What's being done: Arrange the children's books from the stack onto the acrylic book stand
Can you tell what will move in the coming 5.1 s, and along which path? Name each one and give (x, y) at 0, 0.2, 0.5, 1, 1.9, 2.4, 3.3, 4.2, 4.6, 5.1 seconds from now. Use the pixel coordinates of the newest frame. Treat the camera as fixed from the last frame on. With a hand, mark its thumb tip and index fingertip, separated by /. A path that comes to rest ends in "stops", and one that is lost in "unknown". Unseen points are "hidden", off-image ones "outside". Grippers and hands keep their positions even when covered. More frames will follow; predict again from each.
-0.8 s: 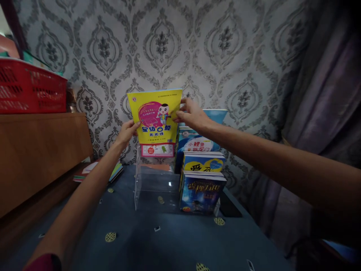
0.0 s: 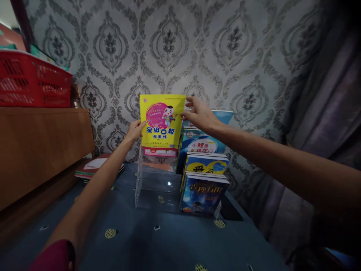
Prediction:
left hand: (148, 122)/(147, 126) (147, 124)/(146, 127) (146, 127)/(146, 128) (146, 130)/(147, 129) (148, 123)/(150, 122) (148, 123)/(150, 122) (150, 128)/(146, 128) (149, 128)/(149, 125) (153, 129)/(154, 124) (155, 126)/(155, 125)
right hand: (181, 113)/(181, 99) (182, 112)/(180, 100) (184, 109)/(178, 103) (180, 113)/(176, 105) unknown

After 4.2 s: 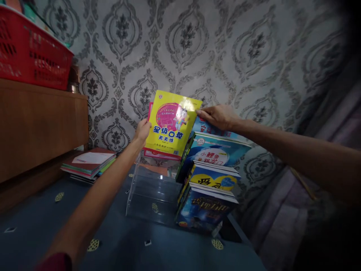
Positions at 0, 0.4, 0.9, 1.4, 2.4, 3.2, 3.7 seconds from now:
yellow math workbook: (172, 126) (172, 128) (170, 129) (170, 130) (167, 130) stops
left hand: (153, 127)/(153, 123) (158, 129)/(160, 123) (161, 125)/(160, 124) (160, 123)/(159, 122) (154, 121)/(154, 123) stops
right hand: (195, 112)/(203, 121) (195, 112)/(202, 121) (195, 112)/(202, 120) (194, 111)/(202, 122) (188, 110)/(191, 115) (190, 111)/(197, 116) (191, 109)/(203, 117)

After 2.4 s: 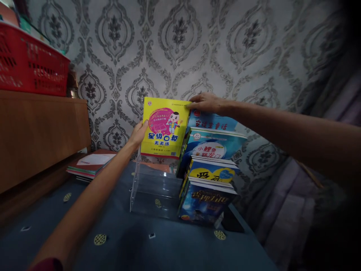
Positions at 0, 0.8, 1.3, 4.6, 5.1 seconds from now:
red-brown and white picture puzzle book: (95, 160) (95, 160) (95, 160) (96, 160) (86, 175)
left hand: (151, 119)/(152, 122) (152, 120)/(153, 123) (152, 121)/(152, 123) (89, 181)/(98, 167) (85, 192)/(93, 189)
right hand: (183, 106)/(187, 111) (184, 107)/(192, 112) (185, 105)/(197, 112) outside outside

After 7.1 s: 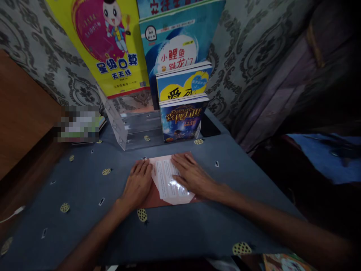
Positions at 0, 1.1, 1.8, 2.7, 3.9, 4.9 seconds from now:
left hand: (147, 174)/(152, 167) (166, 168)/(174, 161) (150, 172)/(152, 165) (200, 215)/(204, 190) (135, 172)/(140, 164) (172, 203)/(172, 186)
right hand: (173, 175)/(167, 161) (188, 162)/(178, 155) (190, 160)/(179, 153) (187, 168)/(179, 155) (141, 219)/(133, 209) (185, 163)/(176, 155)

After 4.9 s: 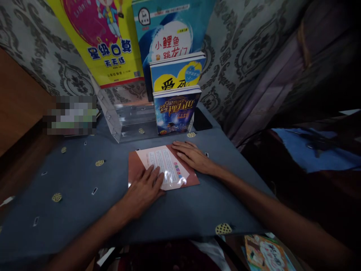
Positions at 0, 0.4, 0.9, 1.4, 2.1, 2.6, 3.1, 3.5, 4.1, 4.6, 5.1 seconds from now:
red-brown and white picture puzzle book: (162, 168) (159, 156) (159, 171) (159, 174) (160, 174) (161, 173) (160, 172) (161, 170) (160, 171) (157, 173) (158, 174)
left hand: (163, 190)/(165, 176) (143, 171)/(153, 168) (136, 155)/(137, 160) (138, 159)/(141, 153) (166, 150)/(173, 143) (166, 149)/(174, 143) (171, 153)/(176, 152) (174, 182)/(185, 178) (165, 188)/(176, 186) (142, 151)/(147, 146) (141, 150)/(146, 147)
right hand: (177, 154)/(170, 147) (187, 140)/(174, 146) (181, 152)/(174, 154) (176, 156)/(171, 156) (179, 157)/(173, 158) (181, 156)/(173, 154) (182, 154)/(175, 151) (182, 153)/(175, 151) (180, 159)/(171, 157) (140, 190)/(131, 181) (141, 213)/(128, 211)

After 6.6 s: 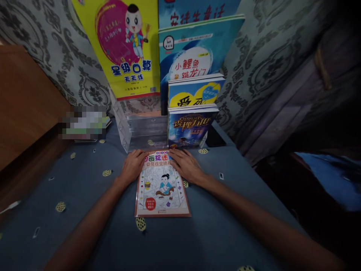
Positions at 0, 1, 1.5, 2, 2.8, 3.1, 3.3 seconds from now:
left hand: (144, 158)/(149, 155) (137, 210)/(143, 172) (136, 218)/(143, 178) (136, 217)/(142, 178) (154, 239)/(170, 215) (177, 239)/(187, 214) (179, 241)/(189, 214)
right hand: (170, 161)/(165, 154) (170, 161)/(167, 154) (173, 174)/(168, 160) (180, 221)/(174, 183) (180, 219)/(174, 184) (180, 217)/(175, 185) (180, 220)/(175, 186)

